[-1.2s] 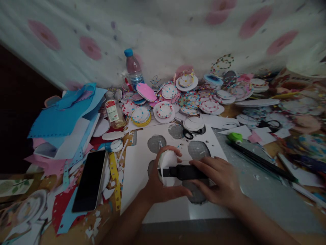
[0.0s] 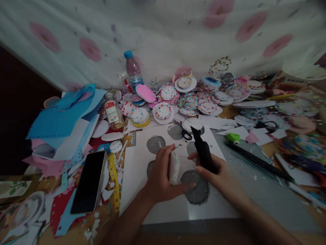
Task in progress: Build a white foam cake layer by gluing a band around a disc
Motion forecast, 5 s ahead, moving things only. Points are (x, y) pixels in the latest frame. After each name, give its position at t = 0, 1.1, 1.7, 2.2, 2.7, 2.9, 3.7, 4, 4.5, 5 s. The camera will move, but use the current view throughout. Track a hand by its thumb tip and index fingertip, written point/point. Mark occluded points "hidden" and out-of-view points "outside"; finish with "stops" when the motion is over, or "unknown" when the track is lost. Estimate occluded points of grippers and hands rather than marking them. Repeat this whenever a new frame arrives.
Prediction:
white foam disc: (174, 167) hidden (144, 179) (157, 175) (142, 184) (137, 194) (150, 169) (136, 175) (179, 158) (180, 158)
black utility knife: (204, 152) (237, 155) (249, 172) (249, 172) (249, 172) (249, 172) (233, 157) (241, 155) (209, 164) (195, 172)
thin ring-shaped foam trimming: hidden (180, 177) (180, 177) (180, 177) (182, 169) (175, 147) (152, 140) stops
right hand: (191, 166)/(190, 160) (235, 162)/(235, 153) (189, 176)/(179, 165) (197, 167)/(192, 158) (195, 161)/(193, 160) (181, 145)/(180, 141) (229, 158)/(232, 152) (232, 158)/(234, 147) (202, 167)/(201, 157) (194, 177)/(190, 166)

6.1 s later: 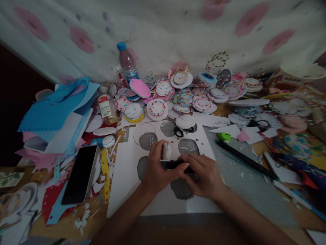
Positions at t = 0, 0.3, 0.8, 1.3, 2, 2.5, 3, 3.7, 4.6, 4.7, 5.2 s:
white foam disc: (167, 154) (167, 154) (166, 154) (167, 154) (160, 153) (153, 160) (166, 167) stops
black utility knife: (181, 165) (182, 165) (182, 165) (182, 166) (214, 145) (223, 146) (202, 155) (185, 173) (180, 173) (182, 176) (180, 173)
left hand: (184, 163)/(171, 144) (185, 164)/(171, 144) (187, 166)/(172, 145) (184, 164)/(172, 145) (164, 152)/(163, 138) (161, 157)/(155, 157) (161, 172)/(166, 156) (156, 174)/(163, 162) (159, 172)/(161, 162) stops
right hand: (181, 170)/(179, 160) (182, 169)/(180, 159) (182, 170)/(181, 160) (181, 172)/(181, 160) (203, 145)/(204, 143) (207, 144)/(210, 134) (194, 154)/(193, 146) (186, 180)/(181, 177) (182, 178)/(177, 176) (181, 179)/(177, 177) (184, 180)/(178, 176)

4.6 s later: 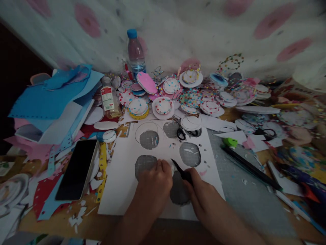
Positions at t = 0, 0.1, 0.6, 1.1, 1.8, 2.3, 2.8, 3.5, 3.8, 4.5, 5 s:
black utility knife: (186, 176) (188, 179) (185, 175) (186, 176) (188, 181) (191, 183) (189, 180) (188, 181) (189, 184) (184, 182) (182, 181)
left hand: (162, 173)/(164, 163) (161, 173)/(164, 162) (161, 174)/(165, 163) (161, 174)/(166, 162) (161, 174)/(165, 167) (161, 172)/(165, 165) (161, 174)/(164, 164) (164, 170)/(164, 169) (163, 171)/(164, 169) (163, 169)/(163, 167) (166, 167)/(163, 167)
right hand: (186, 181)/(181, 178) (186, 182)/(181, 179) (188, 183)/(182, 179) (188, 183)/(181, 177) (190, 191)/(181, 177) (197, 200)/(188, 177) (196, 196)/(187, 173) (195, 197)/(186, 174) (196, 199)/(187, 175) (191, 197)/(183, 173) (187, 193)/(180, 171)

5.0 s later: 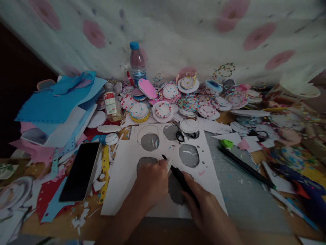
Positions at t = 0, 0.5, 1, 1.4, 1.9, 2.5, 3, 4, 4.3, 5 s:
white foam disc: (169, 166) (151, 168) (163, 215) outside (179, 181) (169, 173) (171, 175) (159, 173) (163, 167) (166, 165)
black utility knife: (182, 180) (185, 179) (205, 196) (193, 189) (193, 171) (195, 160) (196, 157) (193, 160) (194, 159) (186, 169)
left hand: (166, 168)/(164, 168) (156, 164)/(157, 167) (172, 223)/(171, 196) outside/(188, 193) (181, 191)/(182, 154) (171, 179)/(163, 171) (172, 179)/(179, 163) (160, 175)/(164, 162) (166, 168)/(165, 158) (169, 164)/(167, 158)
right hand: (187, 192)/(180, 172) (189, 191)/(183, 172) (199, 214)/(196, 182) (188, 210)/(187, 180) (187, 181)/(187, 159) (190, 167)/(189, 155) (192, 167)/(193, 153) (188, 165)/(187, 152) (193, 167)/(190, 165) (192, 178)/(187, 174)

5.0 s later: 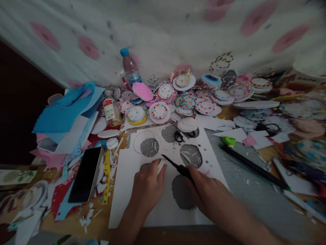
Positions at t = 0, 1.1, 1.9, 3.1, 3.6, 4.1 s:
white foam disc: (161, 167) (168, 168) (165, 168) (173, 209) (163, 211) (159, 182)
black utility knife: (184, 171) (185, 171) (179, 170) (193, 179) (193, 176) (188, 170)
left hand: (164, 166)/(162, 160) (167, 167)/(167, 161) (164, 168)/(164, 162) (170, 233)/(171, 174) (175, 230)/(166, 182) (161, 176)/(166, 165)
right hand: (189, 180)/(184, 176) (200, 186)/(188, 182) (184, 179)/(181, 177) (180, 190)/(182, 174) (193, 174)/(185, 175) (187, 178)/(187, 167)

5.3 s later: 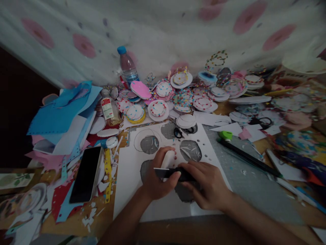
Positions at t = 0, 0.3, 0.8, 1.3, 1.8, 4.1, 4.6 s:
white foam disc: (168, 163) (169, 164) (169, 164) (169, 166) (168, 166) (161, 176) (161, 176)
black utility knife: (179, 174) (179, 175) (180, 174) (180, 171) (183, 168) (258, 175) (257, 177)
right hand: (184, 182)/(178, 168) (183, 184)/(176, 169) (184, 182)/(179, 167) (185, 180)/(180, 164) (187, 174)/(183, 162) (234, 178)/(235, 174) (235, 180)/(236, 175)

